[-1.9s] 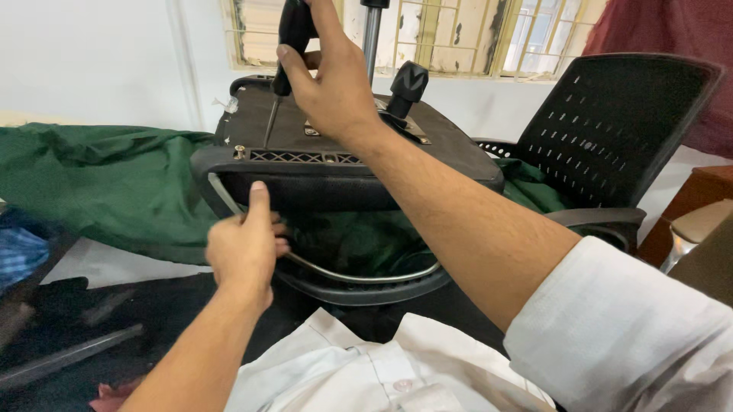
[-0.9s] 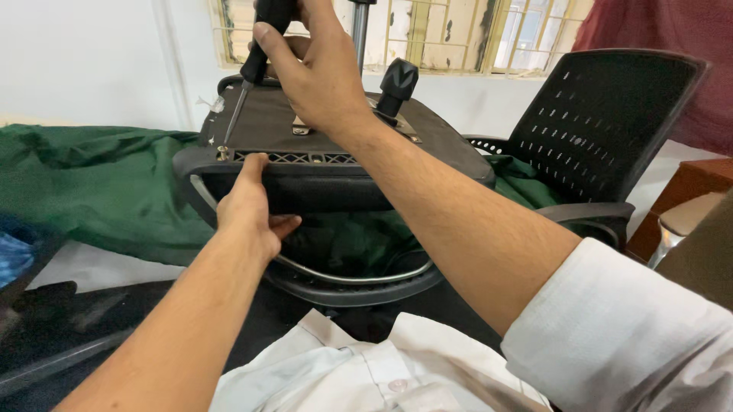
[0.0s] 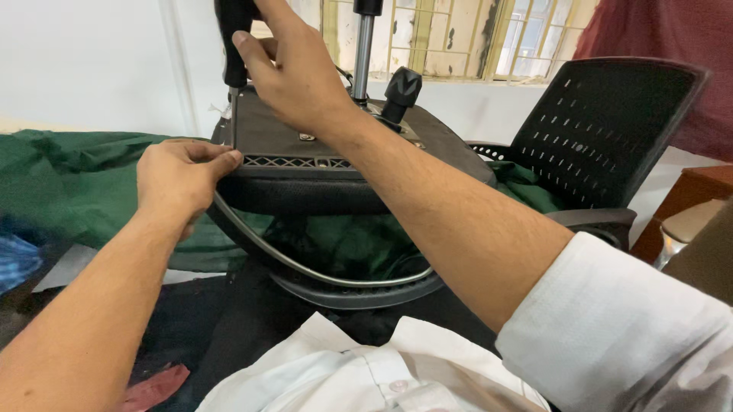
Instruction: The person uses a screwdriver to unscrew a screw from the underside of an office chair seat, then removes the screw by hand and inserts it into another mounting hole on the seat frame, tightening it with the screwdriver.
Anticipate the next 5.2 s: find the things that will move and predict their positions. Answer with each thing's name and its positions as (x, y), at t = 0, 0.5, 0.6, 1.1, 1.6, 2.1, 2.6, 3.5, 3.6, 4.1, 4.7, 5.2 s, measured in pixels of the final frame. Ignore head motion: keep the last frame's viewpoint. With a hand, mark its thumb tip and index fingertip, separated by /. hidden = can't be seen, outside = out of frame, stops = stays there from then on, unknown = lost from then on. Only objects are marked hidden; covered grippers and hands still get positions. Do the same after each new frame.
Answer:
black-handled screwdriver: (235, 66) (223, 66) (227, 66) (227, 66) (240, 67) (236, 64) (245, 71) (236, 64) (236, 64) (250, 72) stops
left hand: (237, 159)/(225, 160) (239, 161)/(226, 157) (235, 165)/(226, 162) (242, 160)/(230, 154) (244, 163)/(227, 157) (244, 163)/(224, 159) (244, 164)/(227, 158) (248, 160)/(229, 158) (249, 159)/(228, 156) (246, 163)/(230, 161) (238, 160)/(233, 152) (237, 162)/(237, 152)
right hand: (236, 35)/outside (209, 49)/outside (212, 46)/outside (212, 55)/outside (222, 50)/outside (225, 45)/outside (225, 48)/outside (215, 22)/outside (238, 31)/outside (225, 45)/outside (255, 46)/outside (253, 61)/outside

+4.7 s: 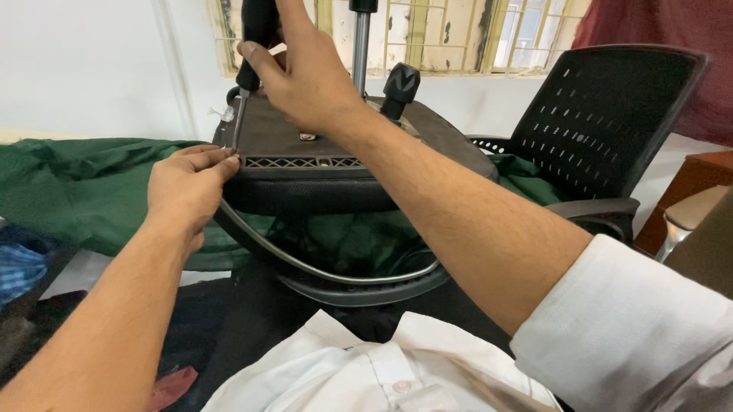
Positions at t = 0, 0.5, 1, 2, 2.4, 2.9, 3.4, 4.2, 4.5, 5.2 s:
black-handled screwdriver: (251, 69) (248, 70) (232, 69) (219, 69) (225, 68) (231, 66) (225, 68) (224, 71) (225, 64) (224, 64)
left hand: (237, 162)/(232, 154) (235, 164)/(236, 153) (236, 161)/(233, 154) (241, 162)/(226, 155) (238, 164)/(228, 155) (243, 157)/(227, 150) (246, 160)/(228, 155) (246, 171)/(228, 159) (245, 161)/(226, 155) (240, 165)/(215, 155)
right hand: (249, 47)/outside (247, 61)/outside (234, 60)/outside (209, 51)/outside (209, 35)/outside (217, 26)/(209, 0) (223, 33)/(214, 12) (204, 45)/outside (218, 33)/outside (206, 30)/outside

